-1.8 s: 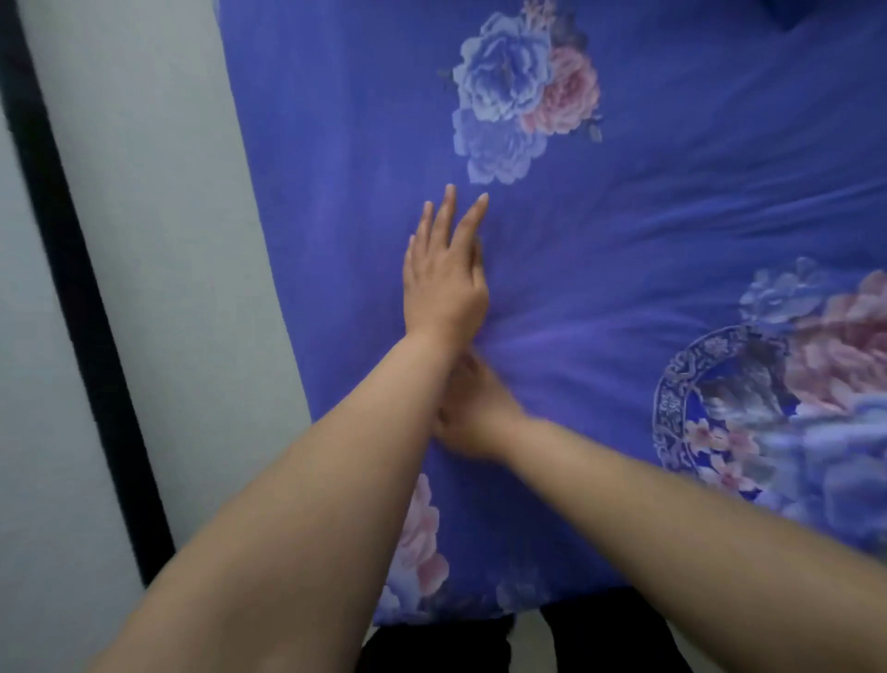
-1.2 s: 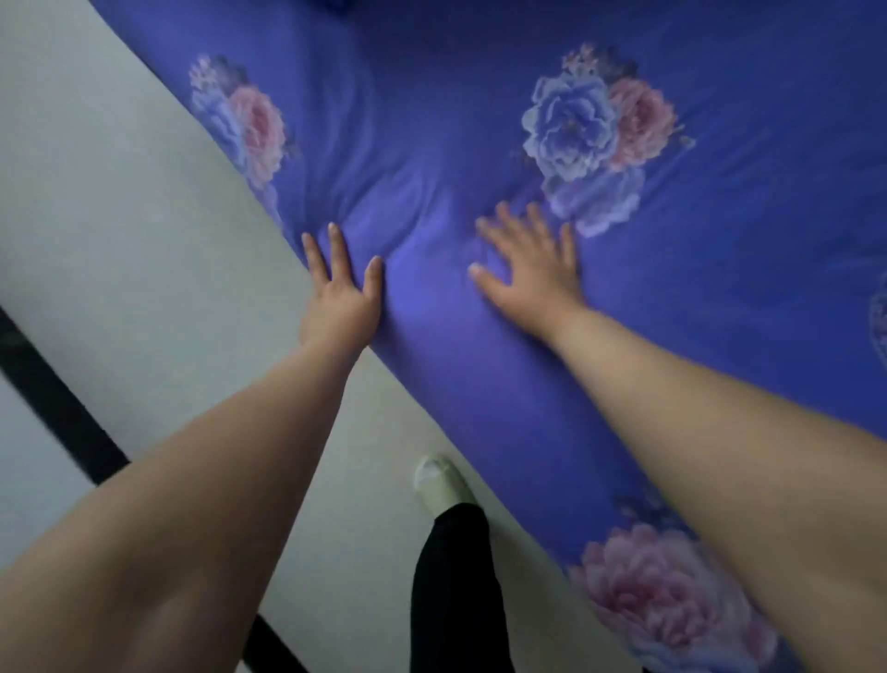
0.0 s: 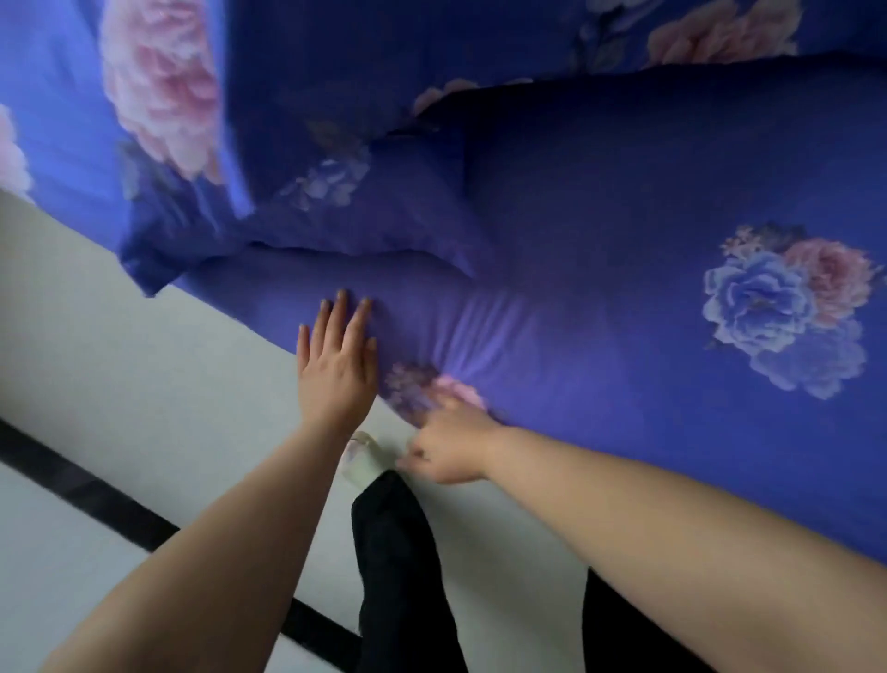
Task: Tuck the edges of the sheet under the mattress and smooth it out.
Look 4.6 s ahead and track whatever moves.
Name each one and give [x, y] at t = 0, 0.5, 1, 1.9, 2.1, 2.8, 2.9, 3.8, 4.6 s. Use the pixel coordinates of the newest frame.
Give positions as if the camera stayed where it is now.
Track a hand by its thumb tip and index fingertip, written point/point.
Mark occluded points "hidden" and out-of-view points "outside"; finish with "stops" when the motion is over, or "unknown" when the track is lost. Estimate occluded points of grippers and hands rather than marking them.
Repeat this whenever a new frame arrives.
blue floral bed sheet: [610, 291] outside stops
blue floral pillow: [416, 42] [416, 42] [416, 42] outside outside outside outside outside outside
blue floral pillow: [208, 173] [208, 173] [208, 173] [208, 173] [208, 173] [208, 173] [208, 173] outside outside
left hand: [366, 338]/[357, 303] [94, 291]/[88, 266] [73, 123]/[80, 76] outside outside [809, 407]/[846, 373] [676, 316]/[701, 295] outside [678, 142]/[700, 133]
right hand: [402, 453]/[401, 442] [79, 302]/[96, 304] [72, 64]/[131, 61] outside outside outside [841, 560]/outside [408, 9]/[412, 58] outside

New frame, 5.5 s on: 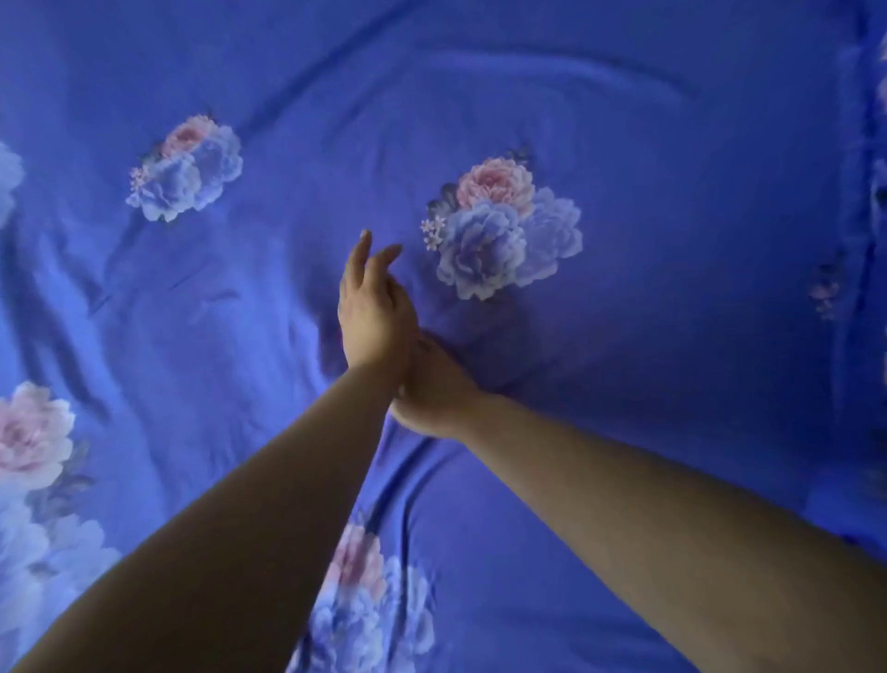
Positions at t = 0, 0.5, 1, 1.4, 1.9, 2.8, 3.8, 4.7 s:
blue floral bed sheet: [457, 236] [452, 201] [426, 253] [418, 328] [392, 438] [462, 574] [563, 589] [520, 521]
left hand: [389, 279]/[399, 247] [369, 249]/[341, 222] [345, 297]/[319, 262] [298, 365]/[269, 335] [296, 502]/[275, 465] outside [579, 605]/[556, 537] [474, 581]/[457, 521]
right hand: [383, 386]/[374, 373] [568, 122]/[584, 99] [507, 225]/[508, 224] [359, 600]/[379, 585] outside outside outside [666, 432]/[689, 374]

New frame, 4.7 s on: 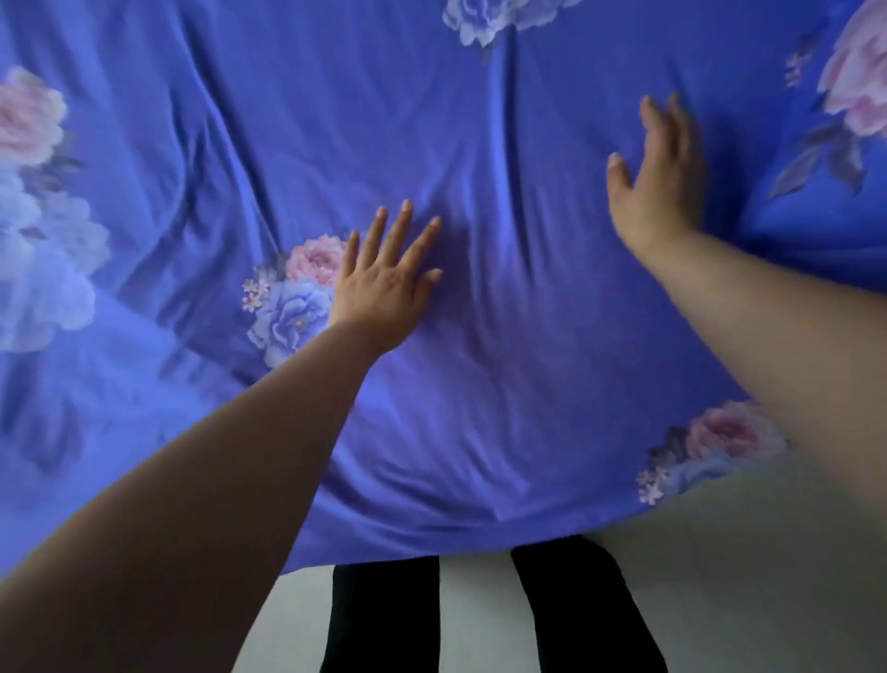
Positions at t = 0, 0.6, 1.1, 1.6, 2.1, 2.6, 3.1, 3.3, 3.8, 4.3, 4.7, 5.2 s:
blue floral bed sheet: [471, 236] [232, 214] [226, 240] [182, 239] [97, 234] outside [76, 319] [10, 334] [89, 283] outside outside outside
left hand: [422, 278]/[415, 231] [151, 270]/[141, 235] [198, 285]/[205, 247] [67, 353]/[45, 325] [61, 286]/[51, 243] outside [7, 375]/[28, 338] [3, 394]/[34, 364] [10, 364]/[40, 355] outside outside/[31, 94] outside/[27, 94]
right hand: [616, 157]/[650, 105] [299, 221]/[305, 194] [221, 334]/[214, 316] [177, 296]/[179, 269] [42, 397]/[53, 400] outside [99, 424]/[134, 383] outside [86, 397]/[119, 361] outside [60, 100]/[127, 72] [75, 114]/[124, 87]

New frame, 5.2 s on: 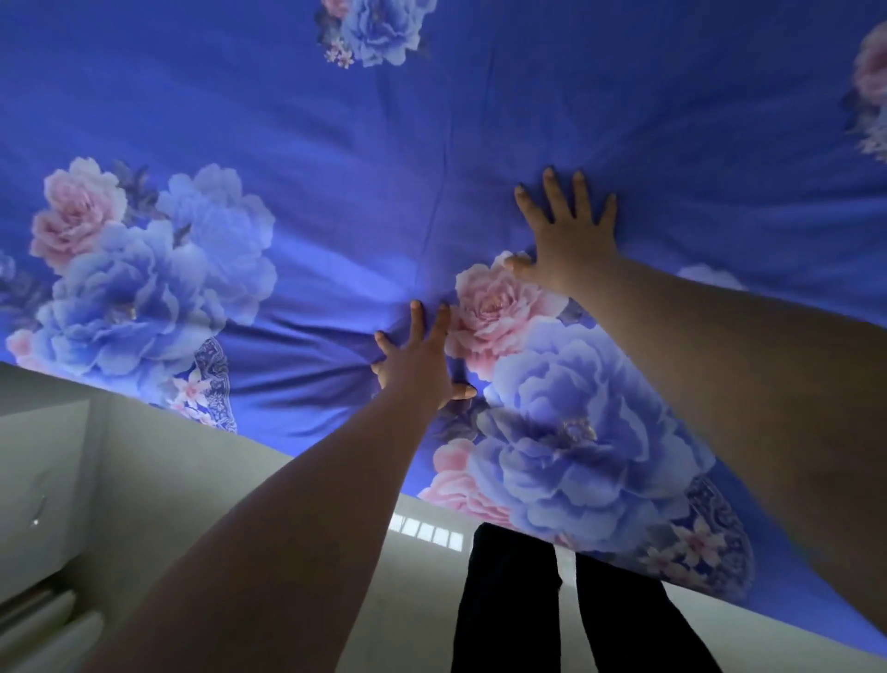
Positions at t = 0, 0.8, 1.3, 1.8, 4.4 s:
blue floral bed sheet: [443, 194] [412, 225] [366, 240] [362, 221] outside
left hand: [474, 388]/[441, 308] [351, 366]/[317, 337] [278, 384]/[261, 359] [261, 399]/[235, 371] outside/[82, 656]
right hand: [505, 263]/[519, 194] [479, 292]/[485, 256] [394, 304]/[419, 257] [369, 266]/[389, 231] outside

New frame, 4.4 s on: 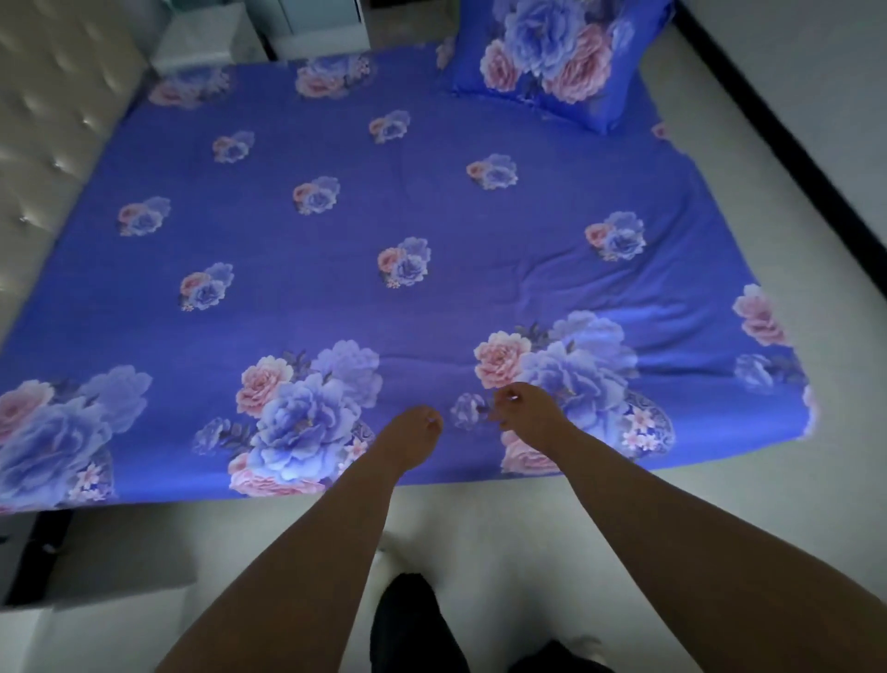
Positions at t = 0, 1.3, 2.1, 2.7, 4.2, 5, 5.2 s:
blue floral bed sheet: [388, 257] [388, 257] [388, 257] [388, 257] [479, 263] [488, 246] [490, 246]
left hand: [427, 415]/[430, 421] [792, 183]/[773, 187] [704, 131]/[692, 140] [582, 129]/[573, 137] [582, 166]/[576, 172] [587, 166]/[582, 173] [601, 185]/[593, 196]
right hand: [499, 408]/[492, 409] [862, 145]/[850, 154] [722, 81]/[708, 87] [580, 116]/[567, 122] [569, 144]/[568, 152] [566, 128]/[568, 129] [574, 135]/[564, 133]

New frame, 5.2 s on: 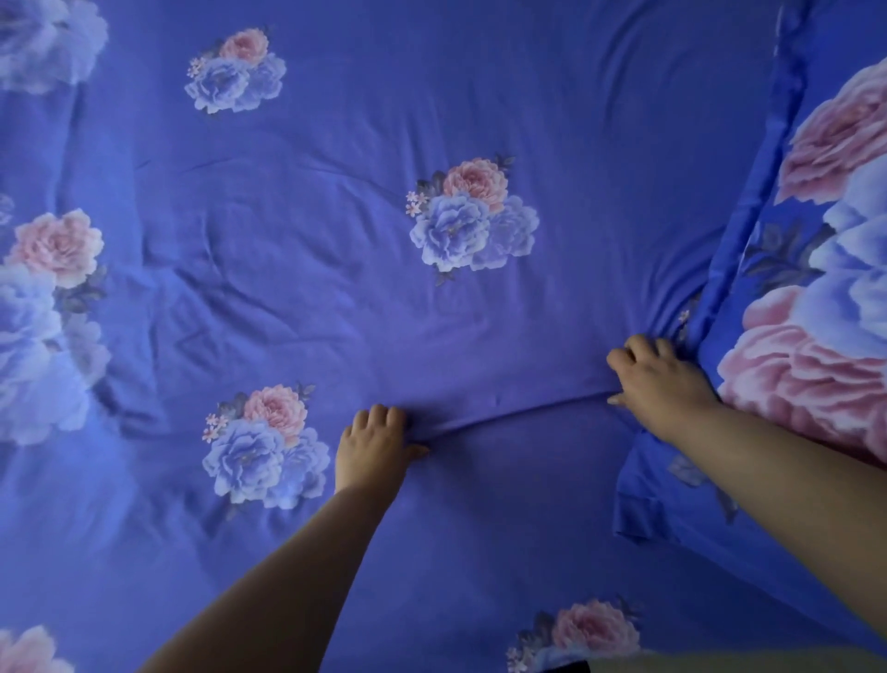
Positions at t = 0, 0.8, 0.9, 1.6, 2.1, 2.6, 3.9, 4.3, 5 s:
blue floral bed sheet: [388, 250] [340, 342] [342, 351] [278, 384] [261, 405] [220, 450] [577, 294] stops
blue floral pillow: [818, 291] [818, 291] [818, 291] [818, 291] hidden hidden outside [801, 258] [320, 302]
left hand: [423, 444]/[398, 425] [343, 551]/[334, 541] [340, 552]/[335, 547] [261, 619]/[254, 616] [113, 577]/[81, 563] [123, 552]/[98, 516] [865, 451]/[873, 469] [607, 409]/[579, 397] [702, 474]/[666, 424]
right hand: [612, 392]/[624, 366] [403, 539]/[413, 517] [405, 547]/[416, 534] [308, 612]/[319, 579] [191, 406]/[199, 366] [202, 529]/[210, 499] outside outside/[856, 381] outside

